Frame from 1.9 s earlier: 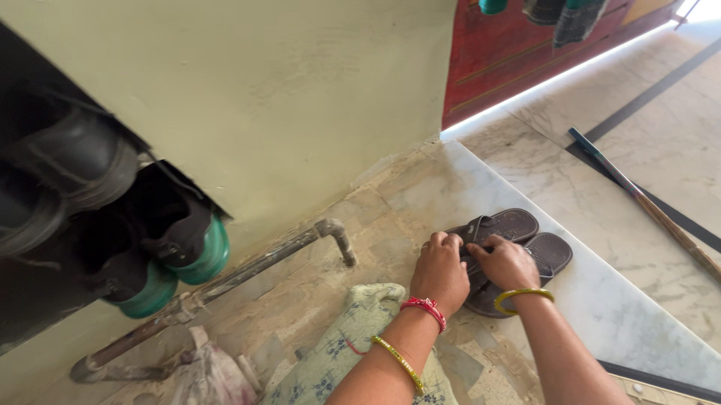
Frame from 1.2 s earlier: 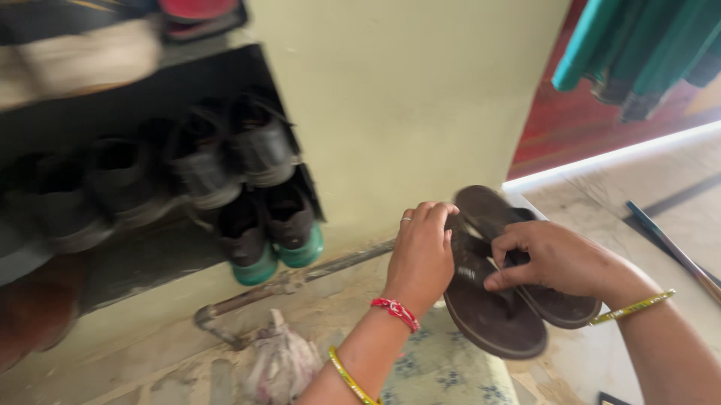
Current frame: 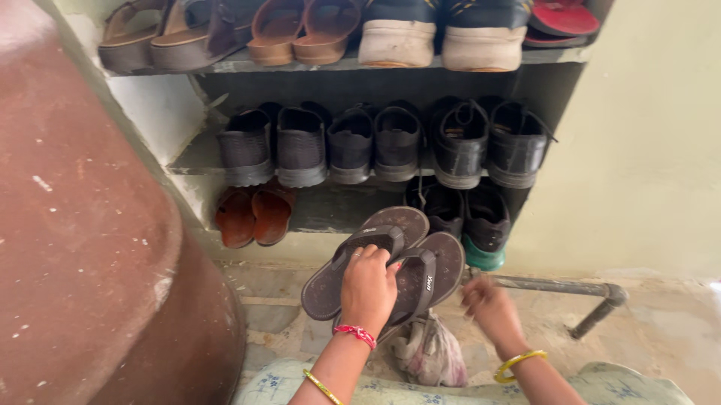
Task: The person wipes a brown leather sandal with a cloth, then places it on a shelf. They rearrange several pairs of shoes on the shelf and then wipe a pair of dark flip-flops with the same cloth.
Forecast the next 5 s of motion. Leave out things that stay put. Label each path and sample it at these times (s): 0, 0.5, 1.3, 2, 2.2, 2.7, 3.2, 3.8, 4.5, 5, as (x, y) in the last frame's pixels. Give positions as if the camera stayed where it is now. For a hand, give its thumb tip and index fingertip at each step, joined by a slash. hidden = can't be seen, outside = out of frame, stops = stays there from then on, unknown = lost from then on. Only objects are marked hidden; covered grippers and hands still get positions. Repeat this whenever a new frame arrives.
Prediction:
pair of dark brown flip-flops: (385, 273) (387, 269) (415, 268) (416, 268) (416, 260) (417, 263) (398, 249) (395, 258) (402, 232) (403, 206)
pink-stained white cloth: (430, 352) (445, 342) (472, 267) (502, 271) (536, 257) (494, 247) (482, 270) (497, 275) (446, 265) (448, 271)
left hand: (393, 266)/(387, 264) (396, 264)/(389, 263) (433, 268)/(442, 261) (422, 265)/(432, 254) (420, 264)/(430, 256) (432, 269)/(440, 257) (412, 243)/(408, 240) (397, 234)/(388, 235) (402, 219)/(393, 223) (400, 204)/(389, 218)
right hand: (462, 290)/(458, 293) (460, 321)/(471, 315) (481, 243)/(484, 220) (500, 250)/(477, 228) (531, 241)/(521, 209) (494, 255)/(475, 220) (465, 303)/(465, 258) (498, 285)/(489, 259) (445, 309)/(423, 274) (447, 297)/(432, 269)

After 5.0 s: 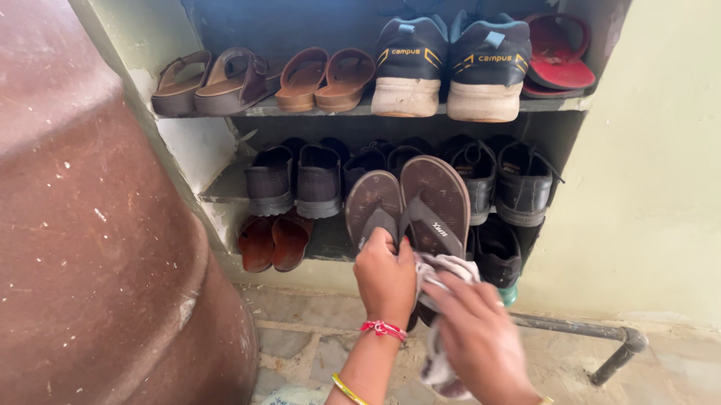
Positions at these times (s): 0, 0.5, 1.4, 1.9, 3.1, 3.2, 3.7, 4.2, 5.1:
pair of dark brown flip-flops: (408, 239) (399, 256) (430, 308) (424, 297) (393, 271) (399, 274) (407, 275) (408, 282) (373, 275)
pink-stained white cloth: (448, 304) (496, 346) (470, 305) (481, 302) (516, 314) (501, 291) (471, 293) (471, 299) (430, 287)
left hand: (405, 236)/(395, 249) (398, 243)/(387, 246) (442, 309)/(446, 303) (447, 304)/(449, 299) (393, 275)/(399, 259) (401, 273)/(403, 263) (412, 263)/(405, 251) (407, 259)/(399, 253) (371, 258)/(359, 259)
right hand: (449, 329)/(434, 301) (494, 336)/(480, 323) (461, 270)/(440, 263) (462, 260)/(448, 260) (507, 288)/(491, 262) (495, 286)/(482, 258) (456, 317)/(465, 280) (463, 315)/(475, 287) (450, 320)/(451, 284)

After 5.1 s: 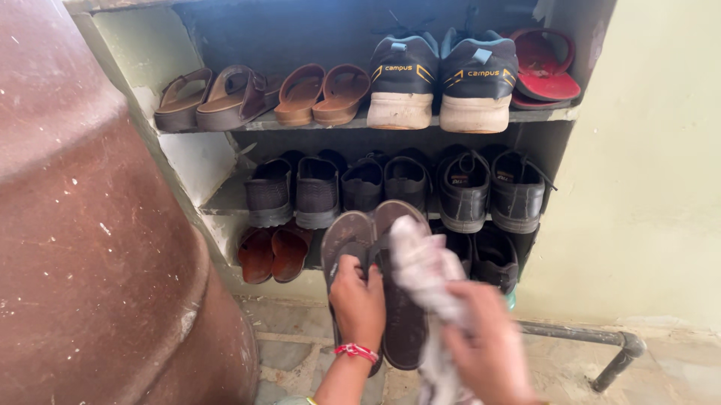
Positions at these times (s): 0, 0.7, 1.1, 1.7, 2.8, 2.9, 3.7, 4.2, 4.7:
pair of dark brown flip-flops: (377, 283) (383, 272) (391, 282) (391, 273) (383, 290) (382, 291) (423, 313) (445, 303) (457, 300)
pink-stained white cloth: (434, 295) (432, 278) (429, 286) (425, 290) (474, 280) (502, 280) (428, 254) (446, 229) (455, 225)
left hand: (375, 266)/(363, 267) (398, 262)/(389, 260) (395, 262)/(387, 260) (395, 264)/(383, 261) (399, 280)/(400, 261) (396, 286)/(403, 263) (439, 314)/(448, 311) (464, 313)/(466, 310) (473, 316)/(477, 313)
right hand: (453, 327)/(454, 291) (412, 297)/(415, 277) (426, 331)/(417, 281) (430, 336)/(422, 299) (490, 284)/(472, 249) (514, 273)/(501, 243) (436, 252)/(405, 226) (448, 233)/(432, 215) (461, 228)/(443, 210)

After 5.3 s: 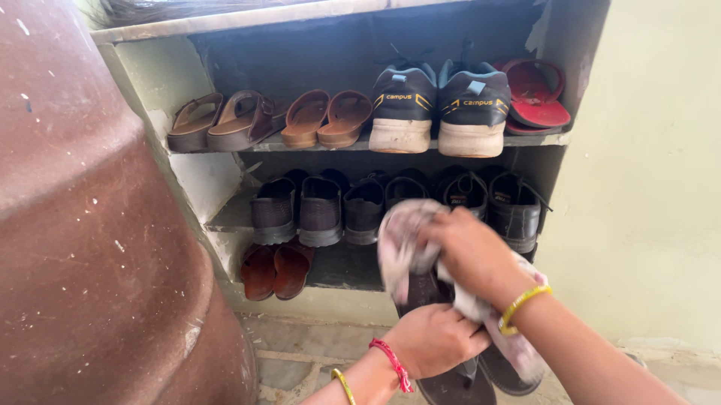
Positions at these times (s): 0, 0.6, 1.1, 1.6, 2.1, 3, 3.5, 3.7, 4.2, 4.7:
pair of dark brown flip-flops: (460, 324) (422, 293) (361, 287) (337, 318) (356, 312) (378, 287) (375, 279) (373, 278) stops
pink-stained white cloth: (445, 270) (501, 237) (461, 310) (410, 384) stops
left hand: (470, 342)/(478, 336) (439, 308)/(446, 294) (367, 282)/(372, 255) (343, 293)/(338, 290) (352, 289)/(348, 289) (381, 299)/(372, 267) (368, 321)/(365, 297) (371, 321)/(362, 296) (360, 316)/(345, 295) (357, 316)/(340, 298)
right hand: (445, 251)/(421, 247) (516, 236)/(495, 212) (484, 341)/(455, 305) (409, 354)/(407, 334) (382, 329)/(393, 315) (390, 310)/(406, 273) (391, 321)/(385, 288) (391, 319)/(384, 287) (387, 311)/(396, 288) (383, 310)/(391, 291)

